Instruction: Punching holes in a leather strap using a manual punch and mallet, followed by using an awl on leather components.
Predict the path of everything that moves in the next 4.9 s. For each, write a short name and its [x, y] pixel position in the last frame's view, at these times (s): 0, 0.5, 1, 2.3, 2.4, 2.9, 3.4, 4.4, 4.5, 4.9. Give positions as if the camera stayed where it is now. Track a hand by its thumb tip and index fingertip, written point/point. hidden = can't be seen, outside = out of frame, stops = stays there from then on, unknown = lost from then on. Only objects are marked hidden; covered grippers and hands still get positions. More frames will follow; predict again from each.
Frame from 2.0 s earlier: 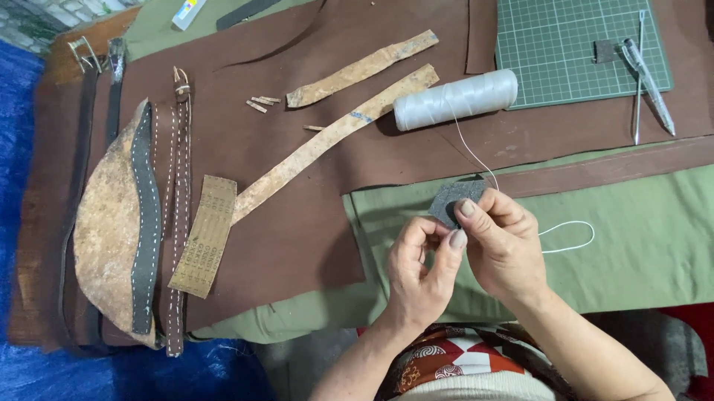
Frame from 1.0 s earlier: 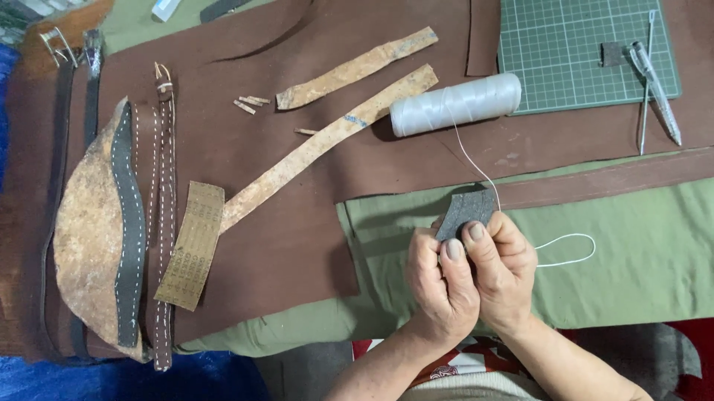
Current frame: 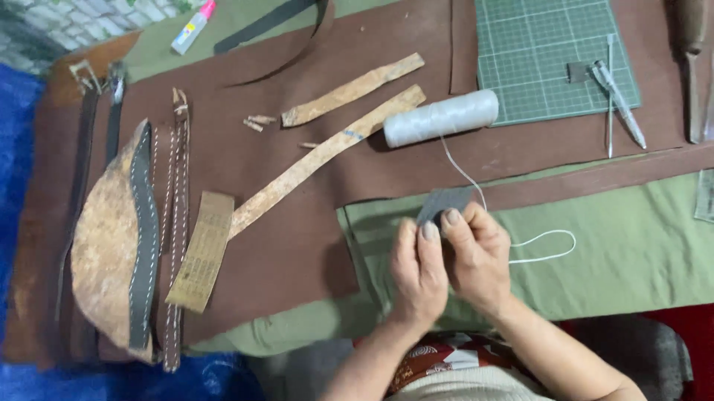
small dark grey leather piece: [444, 205] [436, 221] [436, 219] [428, 207] [429, 205] [431, 207] [433, 205] [441, 202] [443, 202] [447, 194]
left hand: [421, 229]/[430, 246] [427, 225]/[437, 249] [423, 230]/[428, 254] [424, 225]/[415, 249] [426, 223]/[420, 245] [425, 222]/[422, 244] [427, 226]/[429, 239] [428, 224]/[435, 229] [430, 224]/[437, 231] [429, 209]/[434, 225]
right hand: [454, 212]/[454, 238] [476, 241]/[450, 267] [452, 244]/[447, 273] [443, 241]/[450, 259] [444, 240]/[451, 258] [468, 213]/[455, 237] [447, 220]/[450, 240] [459, 223]/[458, 246] [461, 224]/[459, 246] [468, 205]/[454, 222]

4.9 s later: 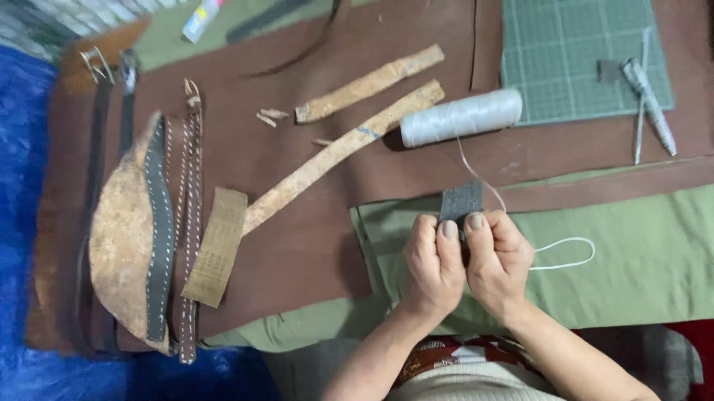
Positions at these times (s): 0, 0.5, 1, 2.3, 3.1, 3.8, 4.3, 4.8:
small dark grey leather piece: [461, 205] [423, 204] hidden hidden [431, 211] [423, 210] [448, 211] [447, 205]
awl with wooden handle: hidden [440, 234] [466, 248] [472, 254] [450, 234] [436, 232] [452, 244] hidden
left hand: [442, 222]/[447, 236] [408, 208]/[417, 224] [415, 197]/[406, 190] [413, 205]/[417, 201] [432, 201]/[435, 201] [415, 224]/[421, 244] [441, 230]/[447, 250] [427, 225]/[445, 239]
right hand: [482, 216]/[467, 231] [437, 249]/[440, 225] [487, 255]/[454, 242] [491, 246]/[465, 270] [453, 249]/[447, 232] [438, 242]/[443, 222] [448, 219]/[455, 241] [450, 215]/[452, 239]

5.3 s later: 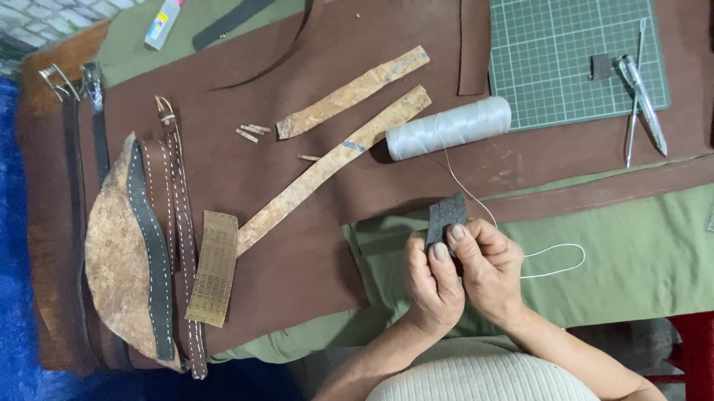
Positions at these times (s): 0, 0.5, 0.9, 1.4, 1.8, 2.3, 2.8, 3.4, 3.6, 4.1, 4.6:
small dark grey leather piece: [446, 219] [433, 231] [431, 237] [432, 231] [433, 228] [430, 238] [433, 232] [438, 224] [438, 224] [439, 231] [403, 232]
left hand: [430, 246]/[445, 248] [416, 249]/[430, 262] [419, 255]/[428, 270] [425, 257]/[405, 243] [427, 255]/[411, 239] [418, 256]/[429, 264] [411, 255]/[428, 262] [423, 248]/[433, 254] [424, 250]/[432, 256] [423, 257]/[430, 265] [415, 259]/[419, 261]
right hand: [456, 228]/[454, 254] [462, 246]/[445, 268] [448, 255]/[446, 276] [449, 258]/[452, 273] [451, 256]/[451, 270] [456, 239]/[447, 270] [447, 242]/[449, 273] [455, 242]/[464, 269] [456, 244]/[464, 271] [458, 250]/[462, 275] [435, 252]/[439, 277]

